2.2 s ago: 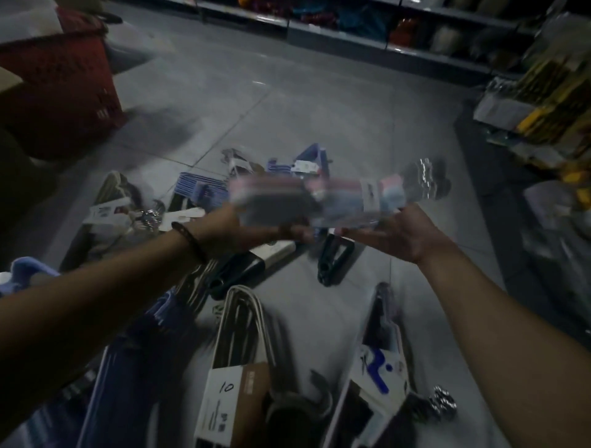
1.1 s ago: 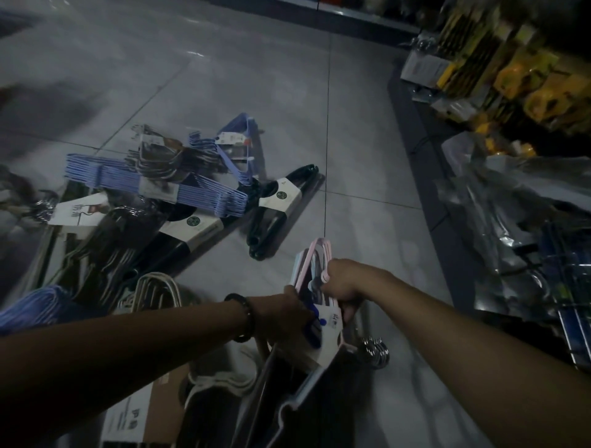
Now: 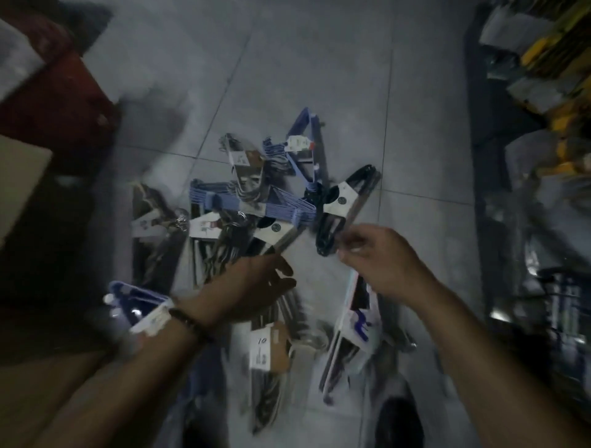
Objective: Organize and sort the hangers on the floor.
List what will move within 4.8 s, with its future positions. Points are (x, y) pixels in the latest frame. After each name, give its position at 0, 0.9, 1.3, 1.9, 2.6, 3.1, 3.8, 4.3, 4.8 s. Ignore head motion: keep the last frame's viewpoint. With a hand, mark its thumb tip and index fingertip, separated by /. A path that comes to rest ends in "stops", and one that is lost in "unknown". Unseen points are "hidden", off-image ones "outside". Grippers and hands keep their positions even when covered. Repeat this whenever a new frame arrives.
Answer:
grey hanger bundle with brown and white label: (246, 168) (246, 168) (246, 168) (246, 168) (246, 168) (246, 168) (246, 168) (247, 168) (239, 150)

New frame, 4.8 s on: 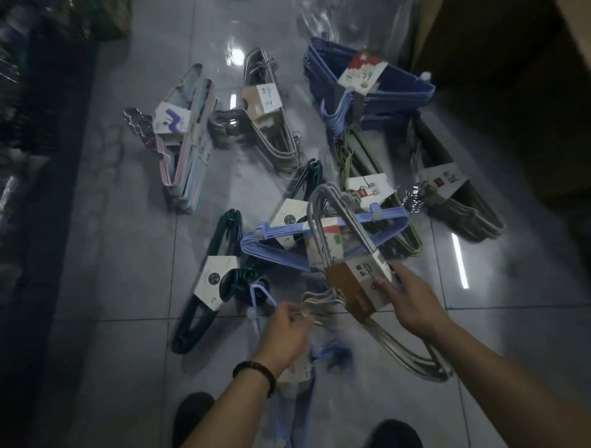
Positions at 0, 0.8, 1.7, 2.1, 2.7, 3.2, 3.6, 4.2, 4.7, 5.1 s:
grey hanger bundle with brown and white label: (360, 282) (310, 123) (258, 58) (260, 87) stops
light blue hanger bundle with label marked 8: (323, 238) (323, 238) (323, 238) (323, 238) (323, 238) (327, 244) (333, 252) (401, 230) (488, 312) (460, 286)
left hand: (311, 312)/(302, 308) (190, 178)/(191, 185) (209, 68)/(206, 71) (221, 109)/(219, 90) (263, 163)/(265, 158) (306, 235)/(313, 220) (310, 235)/(317, 233) (366, 217)/(389, 207) (409, 248)/(411, 245) (333, 272)/(332, 271)
right hand: (376, 275)/(377, 271) (340, 102)/(332, 95) (285, 92)/(285, 98) (287, 121)/(287, 127) (317, 156)/(328, 155) (346, 267)/(367, 274) (349, 254)/(360, 253) (459, 267)/(449, 269) (542, 373)/(524, 368) (463, 322)/(454, 324)

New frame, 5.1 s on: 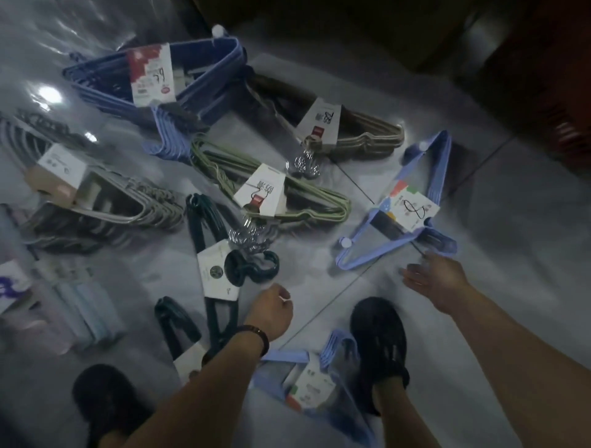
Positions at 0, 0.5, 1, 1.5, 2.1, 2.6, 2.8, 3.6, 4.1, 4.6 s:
light blue hanger bundle with colorful label: (311, 386) (311, 386) (311, 386) (311, 386) (311, 386) (311, 386) (311, 386) (312, 399) (310, 391) (296, 381)
dark green hanger bundle: (188, 358) (188, 358) (194, 379) (188, 381) (182, 384) (182, 384) (182, 384) (206, 347) (207, 331) (183, 314)
dark green hanger bundle: (218, 272) (218, 272) (219, 271) (205, 288) (165, 345) (161, 354) (160, 354) (189, 349) (195, 330) (173, 305)
left hand: (287, 301)/(287, 299) (233, 389)/(237, 401) (225, 398)/(215, 399) (205, 432)/(209, 414) outside/(166, 416) (186, 372)/(207, 373) (184, 382)/(167, 390) (208, 389)/(199, 384) (211, 368)/(213, 374) (202, 345)/(192, 347)
right hand: (421, 253)/(416, 257) (300, 350)/(307, 354) (258, 300)/(260, 264) (244, 304)/(254, 302) (198, 371)/(213, 362) (204, 381)/(207, 370) (236, 363)/(238, 341) (298, 361)/(306, 376) (297, 349)/(301, 358) (282, 337)/(290, 353)

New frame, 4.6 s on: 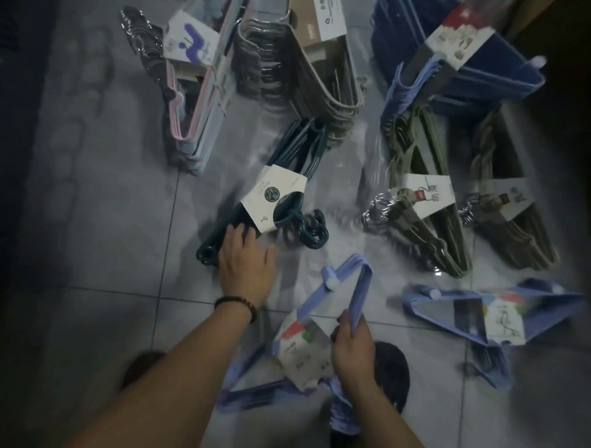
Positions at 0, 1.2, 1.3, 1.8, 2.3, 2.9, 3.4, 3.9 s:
light blue hanger bundle with label marked 8: (503, 319) (503, 319) (503, 319) (503, 319) (503, 319) (503, 319) (559, 400) hidden
light blue hanger bundle with colorful label: (303, 351) (523, 384) (528, 369) (504, 324) (500, 322) (490, 320) outside hidden
left hand: (271, 247)/(254, 240) (578, 371)/(540, 369) (587, 399)/(535, 351) (521, 350)/(499, 296) (497, 326)/(498, 295) (488, 329)/(499, 329) outside unknown
right hand: (346, 309)/(337, 327) outside outside/(552, 445) (501, 391)/(510, 380) (505, 390)/(516, 382) (493, 381)/(508, 383) outside unknown

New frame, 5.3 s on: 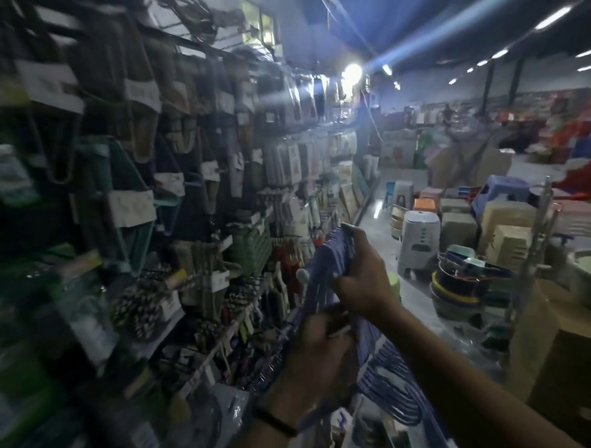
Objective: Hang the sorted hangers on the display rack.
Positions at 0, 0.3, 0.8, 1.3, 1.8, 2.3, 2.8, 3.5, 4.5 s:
light blue hanger bundle with label marked 8: (328, 328) (305, 268) (263, 218) (263, 250) (324, 287) (322, 276) (314, 239) (305, 177) (294, 118)
light blue hanger bundle with colorful label: (344, 346) (308, 297) (269, 236) (259, 261) (325, 291) (316, 263) (308, 227) (320, 166) (283, 125)
left hand: (356, 326)/(363, 309) (249, 190)/(244, 189) (224, 148)/(224, 158) (258, 214)/(255, 210) (323, 256)/(310, 228) (321, 244)/(313, 218) (314, 208)/(306, 189) (308, 151)/(295, 147) (262, 89)/(264, 91)
right hand: (330, 275)/(341, 228) (297, 209)/(294, 170) (242, 162)/(226, 135) (255, 196)/(245, 175) (320, 244)/(317, 225) (323, 230)/(321, 229) (316, 199)/(315, 199) (301, 146)/(304, 151) (268, 77)/(272, 86)

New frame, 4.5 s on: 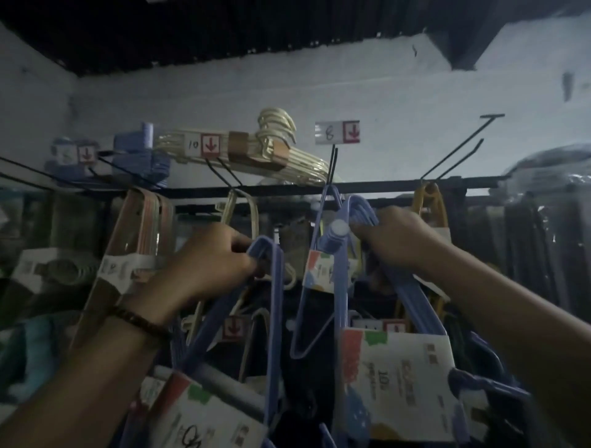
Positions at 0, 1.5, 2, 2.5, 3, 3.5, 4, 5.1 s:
light blue hanger bundle with label marked 8: (208, 420) (244, 311) (238, 306) (233, 301) (234, 293) (249, 308) (254, 321) (225, 280)
light blue hanger bundle with colorful label: (395, 383) (369, 247) (375, 254) (355, 255) (342, 251) (322, 267) (332, 270) (315, 262)
left hand: (264, 261)/(269, 266) (260, 181)/(272, 170) unknown
right hand: (354, 223)/(369, 245) (347, 144)/(356, 157) (353, 138)/(363, 155) (350, 163)/(359, 172) (348, 172)/(347, 175) (341, 200)/(342, 199) (335, 199)/(351, 187) (255, 192)/(254, 193)

